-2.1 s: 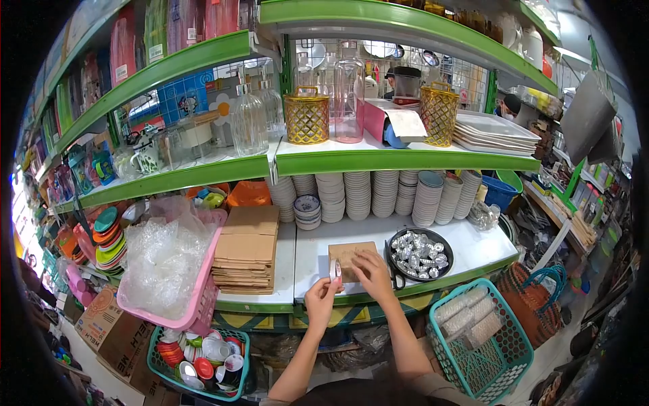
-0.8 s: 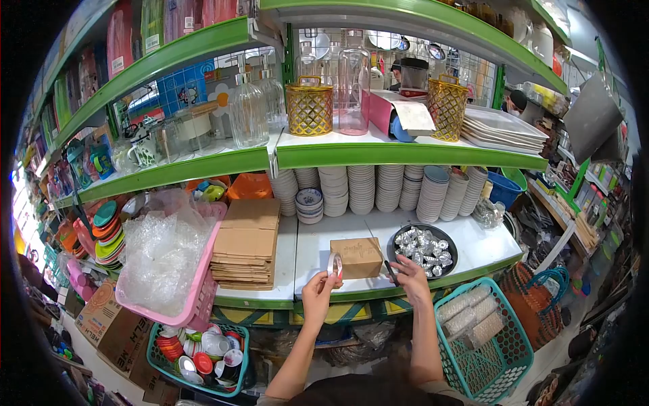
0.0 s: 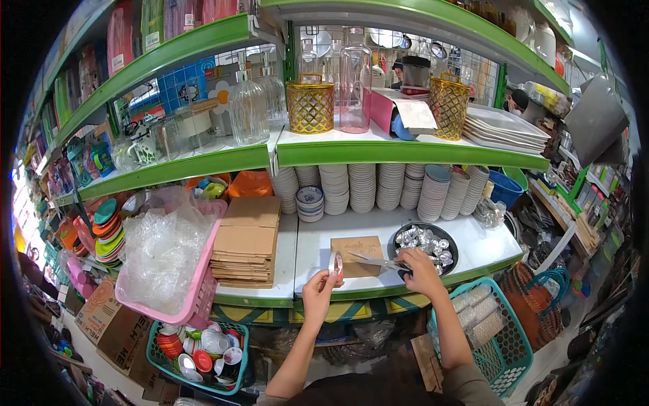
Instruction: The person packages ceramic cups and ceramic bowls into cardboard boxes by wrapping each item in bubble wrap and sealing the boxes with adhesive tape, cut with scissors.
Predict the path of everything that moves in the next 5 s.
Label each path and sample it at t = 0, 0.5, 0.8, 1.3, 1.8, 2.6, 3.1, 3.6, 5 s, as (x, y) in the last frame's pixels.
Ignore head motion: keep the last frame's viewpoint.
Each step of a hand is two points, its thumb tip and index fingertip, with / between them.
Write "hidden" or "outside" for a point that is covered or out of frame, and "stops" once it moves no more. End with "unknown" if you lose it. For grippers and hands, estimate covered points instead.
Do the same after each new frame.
roll of clear adhesive tape: (336, 266) (336, 267) (336, 268) (334, 266) (307, 280) (308, 270) (308, 270) (310, 270) (295, 279)
black-handled scissors: (384, 263) (371, 262) (370, 263) (371, 263) (390, 257) (386, 267) (385, 265) (385, 262) (386, 274)
left hand: (334, 274)/(337, 273) (333, 274)/(338, 274) (333, 275)/(338, 275) (331, 276)/(336, 276) (290, 272)/(299, 279) (319, 271)/(312, 266) (320, 274)/(310, 263) (320, 274)/(313, 264) (187, 315)/(171, 306)
right hand: (408, 275)/(401, 261) (392, 270)/(382, 257) (392, 270)/(381, 258) (395, 267)/(383, 258) (395, 272)/(394, 259) (384, 277)/(392, 271) (382, 275)/(389, 267) (386, 275)/(386, 268) (164, 289)/(158, 284)

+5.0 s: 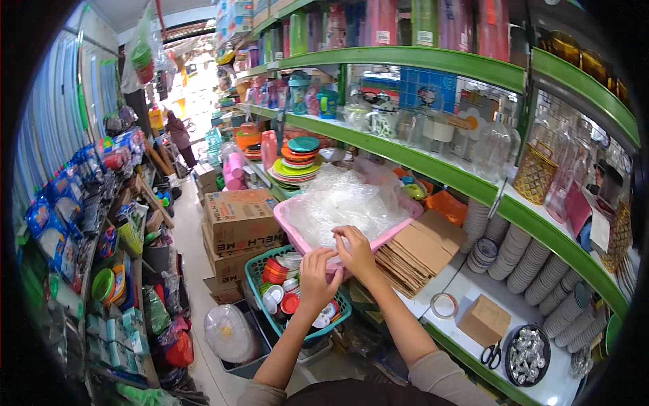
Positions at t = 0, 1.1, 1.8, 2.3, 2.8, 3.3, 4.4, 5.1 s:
sheet of bubble wrap: (333, 218) (311, 159) (289, 226) (312, 259) (355, 261) (419, 276) (478, 308) (482, 316)
left hand: (340, 269)/(335, 254) (330, 271)/(325, 257) (266, 244)/(290, 235) (303, 261)/(289, 248) (285, 241)/(282, 231) (372, 239)/(377, 230) (470, 281)/(473, 265) (480, 288)/(481, 271)
right hand: (338, 238)/(336, 231) (319, 190)/(317, 189) (316, 251)/(317, 245) (312, 250)/(316, 232) (406, 252)/(404, 251) (447, 297)/(453, 285) (511, 293)/(510, 292) (511, 307)/(514, 299)

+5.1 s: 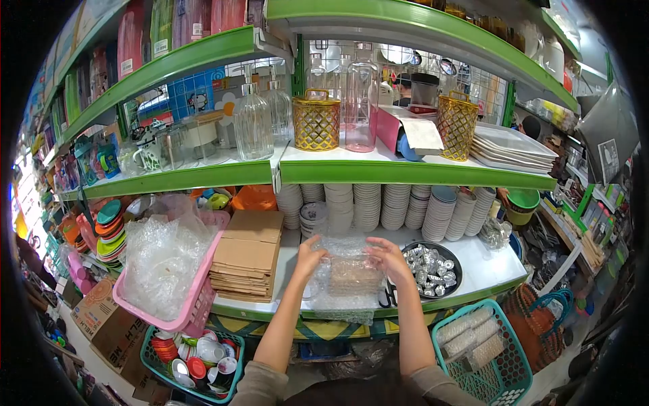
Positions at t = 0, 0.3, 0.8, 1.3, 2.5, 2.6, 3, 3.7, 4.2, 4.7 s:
small brown cardboard box: (354, 275) (354, 275) (354, 275) (354, 275) (349, 275) (351, 277) (367, 275) (398, 272) (401, 255) (347, 278)
sheet of bubble wrap: (348, 274) (350, 275) (352, 263) (348, 258) (345, 250) (346, 250) (341, 263) (346, 275) (346, 285) (346, 306)
left hand: (327, 252)/(319, 236) (328, 245)/(314, 231) (328, 247)/(316, 230) (363, 287)/(358, 256) (334, 260)/(334, 248) (338, 262)/(334, 248) (329, 268)/(326, 246) (351, 311)/(363, 285) (352, 325)/(366, 304) (353, 331)/(367, 311)
right hand: (369, 250)/(368, 241) (368, 256)/(366, 249) (371, 250)/(371, 239) (380, 245)/(381, 232) (348, 292)/(354, 268) (349, 294)/(355, 269) (363, 297)/(375, 276) (387, 290)/(403, 273) (391, 277)/(410, 259) (353, 294)/(360, 270)

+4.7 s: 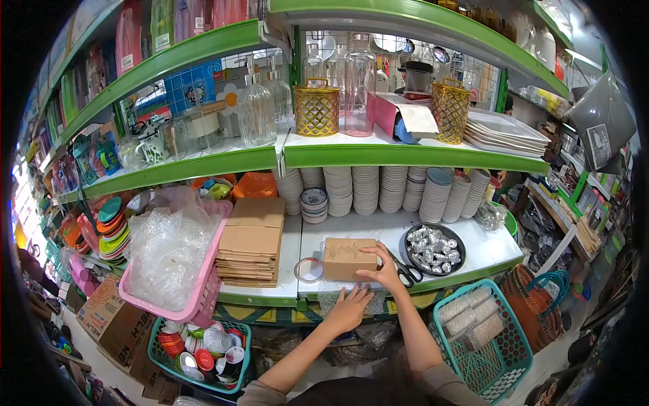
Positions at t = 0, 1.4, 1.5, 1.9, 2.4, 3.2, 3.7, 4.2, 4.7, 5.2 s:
small brown cardboard box: (350, 259) (354, 260) (354, 260) (355, 257) (363, 259) (355, 257) (353, 255) (352, 254) (357, 270) (355, 280)
sheet of bubble wrap: (350, 287) (353, 292) (354, 292) (357, 272) (361, 263) (356, 258) (351, 257) (349, 252) (357, 266) (354, 272)
left hand: (358, 311)/(371, 291) (358, 319)/(368, 298) (359, 312)/(368, 296) (364, 277)/(361, 277) (364, 250)/(365, 248) (364, 274)/(364, 259) (360, 281)/(368, 254) (353, 263)/(363, 246) (352, 288)/(365, 262) (352, 295)/(365, 271)
right hand: (356, 274)/(362, 251) (362, 274)/(365, 252) (362, 275)/(365, 253) (379, 258)/(367, 255) (378, 259)/(370, 251) (376, 257)/(367, 253) (376, 253)/(371, 239) (376, 244)/(373, 236) (376, 244)/(374, 245) (364, 250)/(358, 246)

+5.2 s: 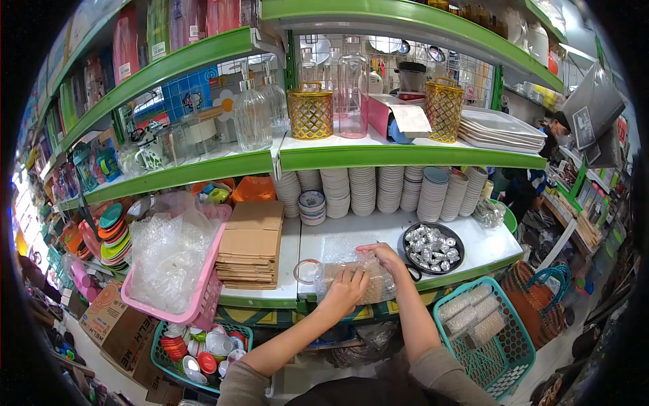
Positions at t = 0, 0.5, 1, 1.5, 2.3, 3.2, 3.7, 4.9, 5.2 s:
small brown cardboard box: (354, 280) (357, 280) (355, 266) (353, 269) (355, 264) (352, 262) (351, 251) (351, 257) (355, 266)
sheet of bubble wrap: (353, 272) (352, 268) (357, 264) (354, 257) (355, 257) (352, 259) (351, 251) (351, 256) (353, 264)
left hand: (351, 295)/(363, 271) (350, 293)/(360, 265) (346, 285)/(362, 250) (345, 280)/(356, 251) (345, 286)/(348, 248) (347, 260)/(329, 243) (343, 236)/(326, 247) (342, 263)/(316, 260) (349, 268)/(337, 265)
right hand: (362, 250)/(356, 247) (366, 251)/(352, 249) (368, 245)/(358, 247) (354, 237)/(360, 225) (356, 280)/(363, 249) (360, 254)/(373, 244) (360, 231)/(376, 240) (353, 262)/(374, 245) (359, 267)/(380, 258)

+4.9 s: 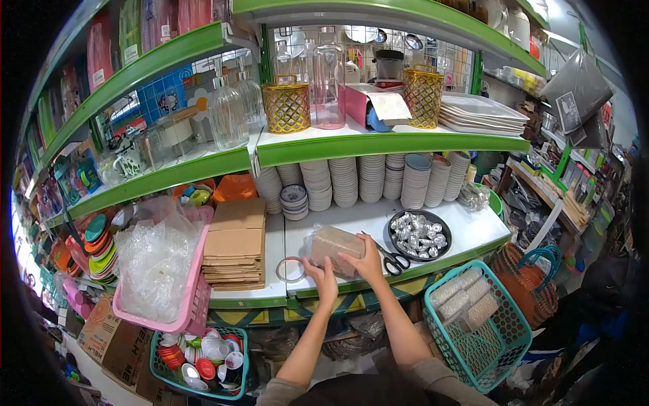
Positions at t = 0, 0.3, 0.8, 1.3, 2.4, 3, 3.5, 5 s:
small brown cardboard box: (338, 250) (342, 259) (375, 263) (441, 283) (467, 329) (464, 329) (461, 331) (463, 323)
sheet of bubble wrap: (337, 249) (340, 257) (375, 260) (442, 282) (468, 328) (465, 329) (462, 331) (463, 322)
left hand: (328, 256)/(302, 256) (336, 261)/(324, 258) (373, 267)/(359, 255) (441, 285)/(433, 267) (473, 321)/(466, 322) (460, 335)/(468, 316) (452, 339)/(467, 320) (450, 338)/(462, 323)
right hand: (340, 255)/(359, 236) (346, 260)/(367, 249) (394, 274)/(396, 267) (449, 296)/(450, 278) (483, 327)/(466, 330) (475, 330)/(463, 324) (467, 335)/(459, 329) (456, 325)/(467, 328)

